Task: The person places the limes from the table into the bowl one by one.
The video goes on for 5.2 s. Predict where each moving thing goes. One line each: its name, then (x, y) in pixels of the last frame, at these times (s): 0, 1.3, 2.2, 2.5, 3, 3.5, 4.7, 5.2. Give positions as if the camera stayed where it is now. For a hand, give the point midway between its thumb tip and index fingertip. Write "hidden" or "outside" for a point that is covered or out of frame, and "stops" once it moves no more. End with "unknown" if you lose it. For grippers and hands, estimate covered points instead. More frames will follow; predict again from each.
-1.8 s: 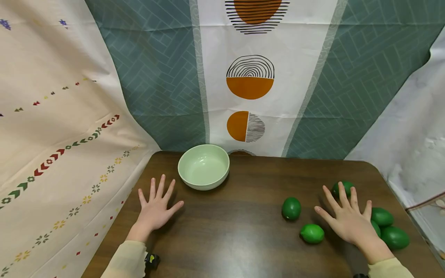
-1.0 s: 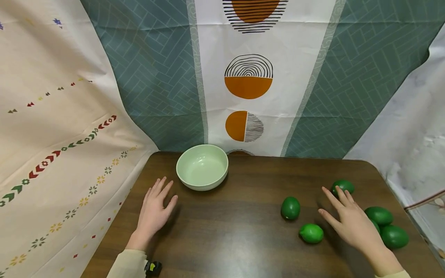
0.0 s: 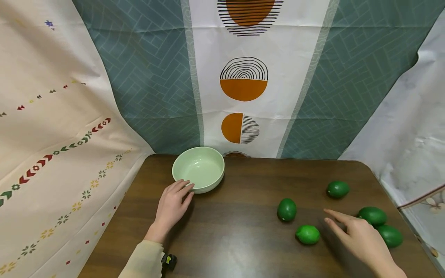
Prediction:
pale green bowl: (198, 170) (202, 175) (225, 194) (233, 202) (238, 206) stops
left hand: (191, 190) (194, 197) (210, 219) (216, 228) (218, 231) stops
right hand: (322, 217) (323, 220) (318, 224) (317, 225) (311, 229) (304, 237) stops

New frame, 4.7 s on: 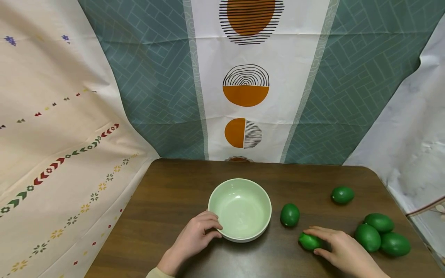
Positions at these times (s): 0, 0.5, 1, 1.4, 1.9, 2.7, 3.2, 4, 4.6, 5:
bright green lime: (311, 241) (311, 241) (310, 241) (310, 240) (301, 232) (285, 214) (273, 207) (256, 206) (250, 200) (247, 199)
right hand: (307, 243) (307, 242) (306, 241) (305, 241) (297, 233) (281, 214) (269, 208) (252, 206) (246, 201) (242, 200)

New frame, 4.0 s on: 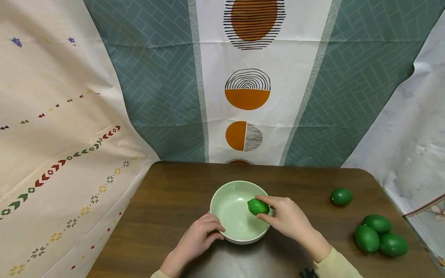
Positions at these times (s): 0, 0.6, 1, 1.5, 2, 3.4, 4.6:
bright green lime: (259, 207) (252, 202) stops
right hand: (254, 208) (248, 203) (244, 202) (242, 203) (243, 204) (241, 203) (254, 199)

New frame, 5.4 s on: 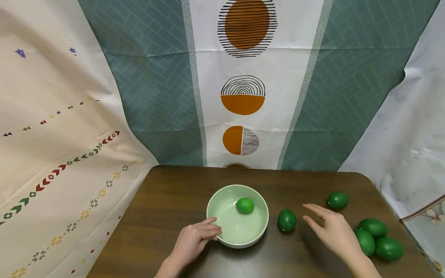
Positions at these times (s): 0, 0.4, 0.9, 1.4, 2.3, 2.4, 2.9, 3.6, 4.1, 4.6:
dark green lime: (363, 242) (363, 242) (363, 242) (362, 240) (357, 242) (357, 242) (354, 240) stops
right hand: (301, 211) (333, 221) (354, 232) (359, 237) (352, 240) (351, 240) (347, 241) (348, 241) (348, 242) (348, 238)

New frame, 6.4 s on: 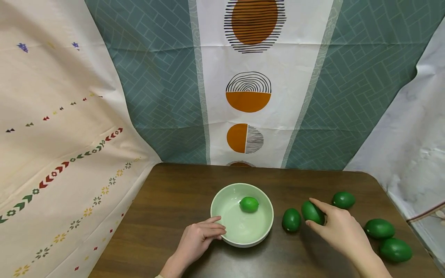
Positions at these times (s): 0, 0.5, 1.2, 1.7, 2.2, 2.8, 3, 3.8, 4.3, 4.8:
dark green lime: (313, 214) (300, 213) (289, 213) (283, 213) (276, 214) (267, 213) (265, 213) (260, 214) stops
right hand: (306, 212) (293, 211) (283, 211) (277, 211) (269, 212) (261, 212) (259, 212) (254, 212) (254, 215) (254, 218)

